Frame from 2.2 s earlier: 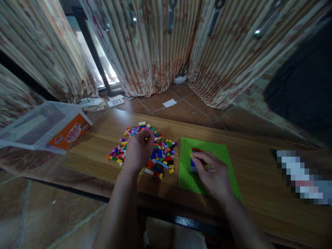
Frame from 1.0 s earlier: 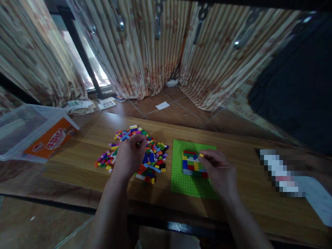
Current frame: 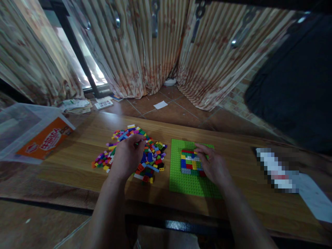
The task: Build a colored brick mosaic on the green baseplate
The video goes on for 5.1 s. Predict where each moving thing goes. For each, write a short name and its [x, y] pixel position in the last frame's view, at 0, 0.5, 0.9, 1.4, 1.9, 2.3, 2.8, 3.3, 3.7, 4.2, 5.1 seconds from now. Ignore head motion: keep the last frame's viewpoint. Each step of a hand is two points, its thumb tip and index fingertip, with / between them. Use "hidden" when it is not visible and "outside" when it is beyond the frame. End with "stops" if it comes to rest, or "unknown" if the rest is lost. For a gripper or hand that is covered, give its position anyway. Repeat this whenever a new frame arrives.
left hand: [145, 142]/[147, 142] [144, 142]/[147, 140] [146, 143]/[148, 141] [154, 149]/[158, 148] [157, 162]/[161, 157] [153, 160]/[159, 156] [152, 159]/[158, 157] [152, 159]/[157, 158] [152, 159]/[158, 157] [153, 159]/[158, 155] [154, 154]/[156, 156]
right hand: [199, 152]/[194, 145] [196, 152]/[193, 146] [194, 153]/[192, 147] [194, 153]/[192, 146] [207, 146]/[204, 144] [201, 151]/[198, 148] [163, 173]/[157, 170] [166, 170]/[159, 165] [166, 171]/[163, 167] [160, 169]/[159, 165] [208, 153]/[205, 149]

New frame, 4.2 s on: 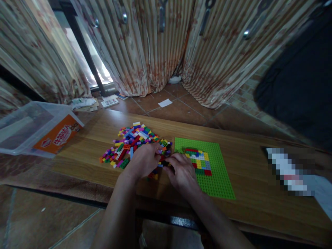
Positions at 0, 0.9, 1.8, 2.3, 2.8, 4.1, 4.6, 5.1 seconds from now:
small black brick: hidden [215, 149] [202, 155] [199, 155] stops
right hand: [165, 166]/[164, 162] [215, 151]/[211, 147] [206, 157]/[200, 154] [201, 156]/[198, 154] [200, 157]/[198, 154] [201, 158]/[196, 160] [202, 157]/[195, 159] [205, 158]/[197, 160]

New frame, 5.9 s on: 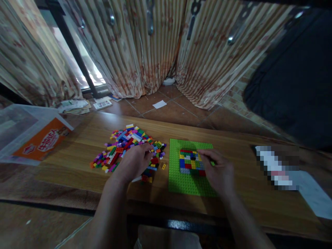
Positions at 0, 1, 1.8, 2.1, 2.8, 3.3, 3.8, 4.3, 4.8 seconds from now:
right hand: [203, 155]/[197, 153] [157, 166]/[154, 167] [197, 161]/[194, 162] [195, 161]/[193, 162] [196, 163]/[192, 163] [202, 157]/[198, 155] [168, 169]/[163, 169] [164, 160]/[158, 157] [161, 161]/[158, 162]

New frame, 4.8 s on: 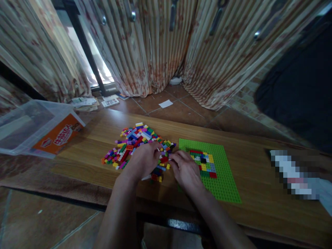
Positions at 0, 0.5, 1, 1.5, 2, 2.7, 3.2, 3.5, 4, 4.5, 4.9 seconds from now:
tiny white brick: hidden [174, 155] [208, 156] [207, 156] [205, 157] [204, 156] [204, 156] [204, 156] [207, 153] [204, 154] [203, 153]
right hand: [171, 160]/[168, 161] [177, 159]/[171, 157] [212, 156]/[208, 155] [209, 157]/[205, 156] [208, 157]/[204, 156] [207, 156]/[203, 157] [207, 156]/[203, 158] [207, 156]/[203, 158] [212, 155]/[207, 153] [206, 154]/[205, 152] [205, 155]/[204, 154]

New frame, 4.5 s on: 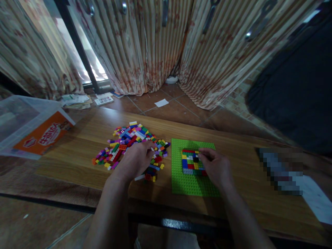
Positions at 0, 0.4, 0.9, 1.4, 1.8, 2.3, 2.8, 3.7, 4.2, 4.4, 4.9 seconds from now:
long light blue brick: [155, 167] [155, 167] [155, 167] [155, 167] [155, 167] [154, 168] [154, 164] [207, 150] [200, 158] stops
left hand: [152, 152]/[155, 150] [152, 152]/[155, 150] [151, 151]/[155, 150] [143, 139]/[146, 137] [140, 137]/[144, 136] [142, 138]/[146, 136] [147, 140]/[149, 139] [156, 144]/[159, 145] stops
right hand: [199, 153]/[198, 151] [198, 154]/[197, 153] [204, 150]/[204, 148] [175, 168]/[170, 167] [160, 179]/[156, 180] [161, 173]/[157, 168] [162, 167]/[157, 166] [212, 153]/[212, 156] [204, 163]/[203, 163] [201, 163]/[200, 162] [200, 161]/[198, 158]

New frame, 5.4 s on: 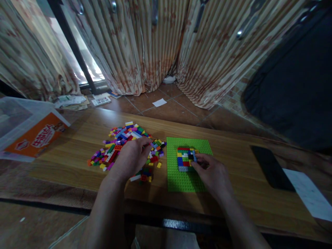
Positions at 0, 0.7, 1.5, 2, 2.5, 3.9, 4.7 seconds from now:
left hand: [152, 146]/[153, 146] [151, 146]/[153, 148] [151, 147]/[153, 147] [150, 147]/[153, 147] [169, 158]/[172, 159] [172, 163]/[178, 154] [173, 164]/[179, 155]
right hand: [192, 162]/[194, 157] [196, 154]/[194, 154] [194, 155]/[191, 153] [191, 156]/[189, 154] [191, 157]/[189, 154] [193, 162]/[187, 156] [191, 162]/[186, 155]

